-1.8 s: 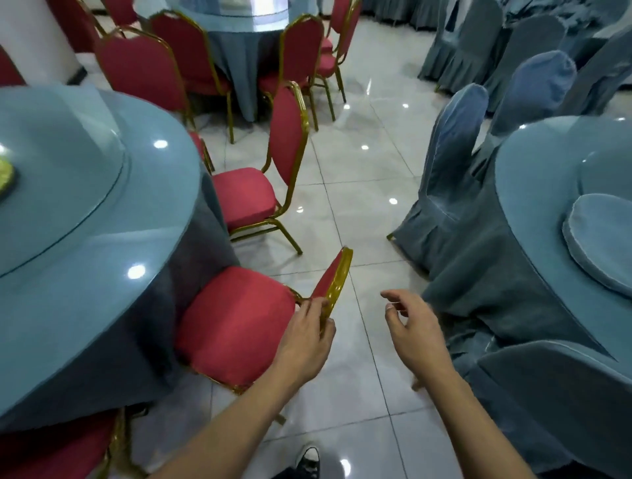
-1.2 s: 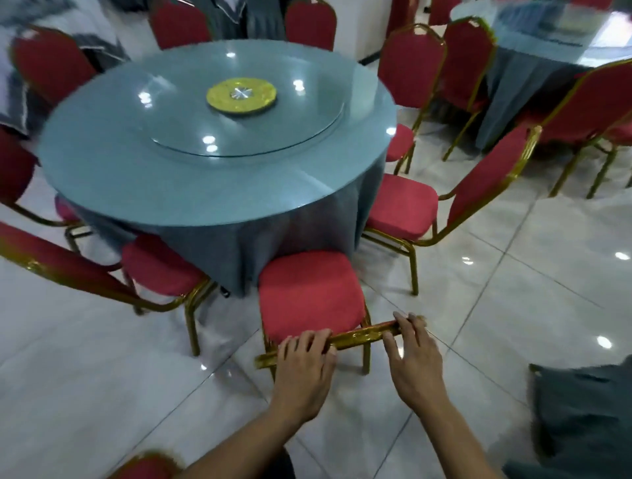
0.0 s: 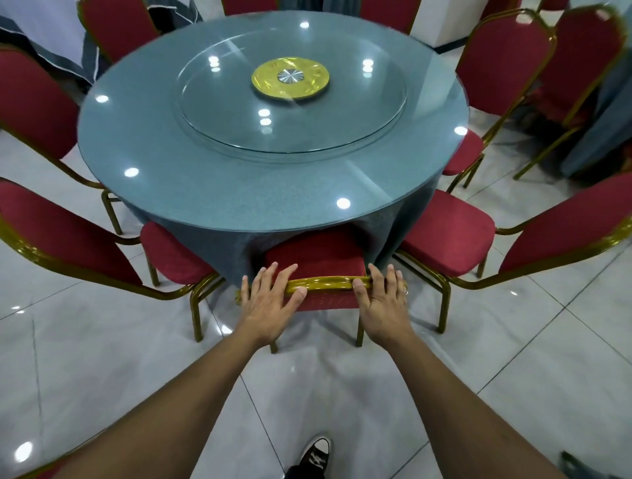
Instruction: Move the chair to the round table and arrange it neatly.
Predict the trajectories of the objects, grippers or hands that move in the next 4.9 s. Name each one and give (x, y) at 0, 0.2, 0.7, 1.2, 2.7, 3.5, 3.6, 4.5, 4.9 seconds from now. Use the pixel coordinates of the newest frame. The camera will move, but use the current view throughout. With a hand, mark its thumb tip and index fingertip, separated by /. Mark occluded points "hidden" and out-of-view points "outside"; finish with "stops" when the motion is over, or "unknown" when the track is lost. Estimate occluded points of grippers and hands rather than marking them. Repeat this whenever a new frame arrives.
red chair with gold frame: (318, 277) (313, 275) (332, 281) stops
red chair with gold frame: (509, 237) (509, 237) (509, 237) (509, 237) (500, 211) (458, 186) (456, 186) (475, 179) (475, 179)
left hand: (301, 287)/(294, 267) (308, 283)/(306, 279) (475, 270)/(479, 266) outside outside/(605, 176) (552, 144)/(528, 148) (548, 148)/(531, 155) (616, 44)/(611, 44) (605, 24)/(601, 24)
right hand: (358, 281)/(370, 264) (368, 286)/(372, 268) (509, 275)/(503, 261) outside outside/(620, 149) (568, 125)/(544, 126) (570, 125)/(546, 126) (619, 45)/(608, 40) (606, 18)/(598, 13)

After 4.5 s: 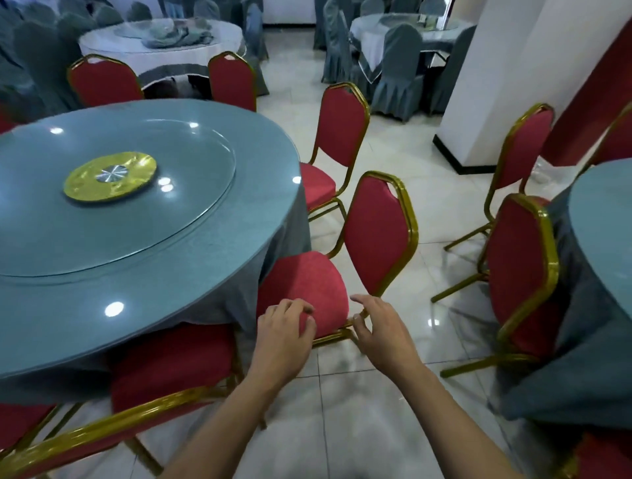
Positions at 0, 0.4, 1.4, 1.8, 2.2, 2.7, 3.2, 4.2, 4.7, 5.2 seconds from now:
red chair with gold frame: (341, 262) (341, 262) (348, 257) (371, 260) (368, 268) (350, 258) (325, 241) (377, 270) (323, 243) (322, 236)
left hand: (314, 313)/(317, 308) (381, 261)/(382, 257) (425, 225)/(398, 216) (439, 253)/(426, 233) (423, 269)/(407, 266) (405, 234)/(378, 241) (363, 212)/(343, 216) (412, 263)/(394, 258) (355, 220)/(339, 225) (354, 201)/(344, 206)
right hand: (357, 310)/(355, 292) (413, 249)/(409, 234) (410, 198)/(399, 200) (427, 211)/(431, 216) (448, 213)/(436, 217) (415, 201)/(402, 198) (376, 173)/(373, 179) (444, 216)/(444, 228) (376, 183)/(368, 188) (367, 170)/(364, 177)

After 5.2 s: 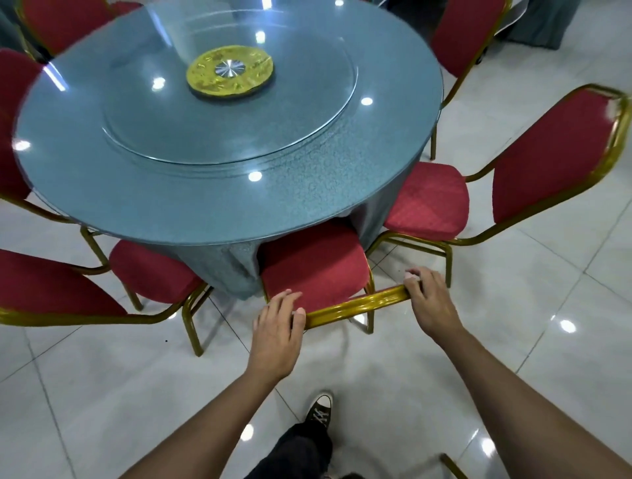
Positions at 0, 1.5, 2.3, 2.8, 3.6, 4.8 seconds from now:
red chair with gold frame: (326, 281) (393, 246) stops
red chair with gold frame: (494, 183) (499, 173) (494, 177) (453, 167) (440, 168) (440, 168)
red chair with gold frame: (466, 38) (466, 38) (466, 38) (466, 38) (466, 38) (466, 21)
left hand: (304, 304)/(307, 292) outside/(616, 124) outside/(601, 135) (579, 105)/(542, 118) (549, 71)/(545, 76) outside
right hand: (408, 274)/(404, 277) outside outside (593, 76)/(560, 81) (557, 59)/(544, 59) outside

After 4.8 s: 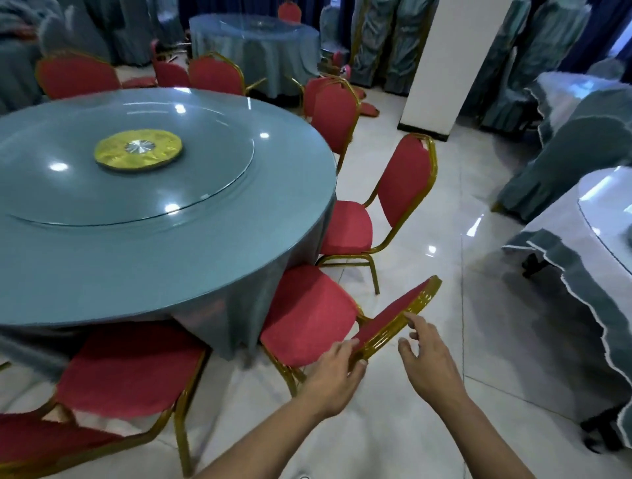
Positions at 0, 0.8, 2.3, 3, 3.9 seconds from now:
red chair with gold frame: (346, 321) (322, 306) (289, 307) (292, 326) (292, 326)
red chair with gold frame: (380, 202) (380, 202) (380, 202) (388, 192) (377, 191)
left hand: (366, 355)/(362, 336) (373, 318)/(363, 307) (404, 237)/(392, 248) (441, 179)/(427, 177) (425, 178)/(418, 167)
right hand: (397, 335)/(406, 311) (412, 266)/(409, 251) (450, 171)/(442, 166) (432, 149)/(424, 148) (429, 147)/(419, 139)

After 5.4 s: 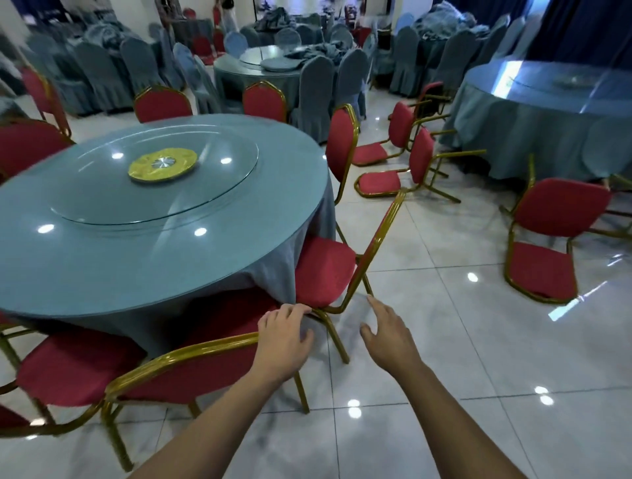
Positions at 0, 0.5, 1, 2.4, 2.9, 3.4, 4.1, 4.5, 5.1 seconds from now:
red chair with gold frame: (344, 262) (344, 262) (359, 231) (456, 161) hidden hidden hidden hidden hidden
red chair with gold frame: (550, 237) (550, 237) (550, 237) (550, 237) (550, 237) (550, 237) (550, 237) (537, 253) (556, 203)
left hand: (312, 326)/(312, 308) (383, 265)/(375, 251) (383, 226)/(375, 218) (546, 155)/(544, 152) (611, 149)/(613, 148) (620, 169)/(619, 169) (526, 254)/(520, 250) (515, 265)/(506, 263) (548, 191)/(535, 193)
right hand: (363, 321)/(372, 293) (406, 267)/(410, 242) (390, 212)/(394, 189) (573, 153)/(571, 144) outside outside (575, 264)/(580, 263) (570, 276)/(575, 277) (616, 205)/(615, 211)

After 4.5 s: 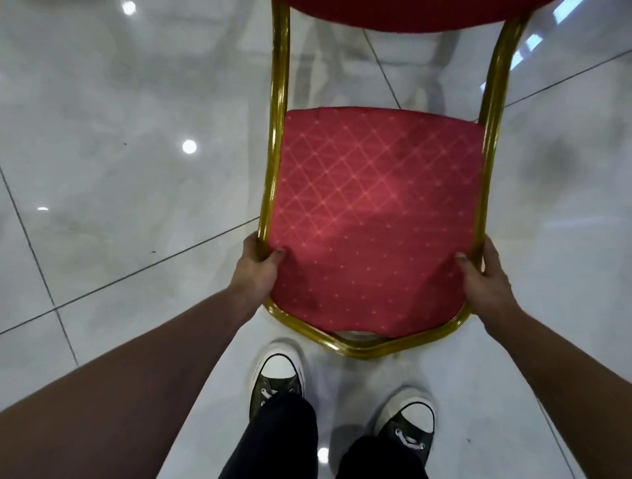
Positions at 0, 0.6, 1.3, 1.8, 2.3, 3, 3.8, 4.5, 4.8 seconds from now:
red chair with gold frame: (385, 128) outside hidden hidden outside outside outside outside hidden

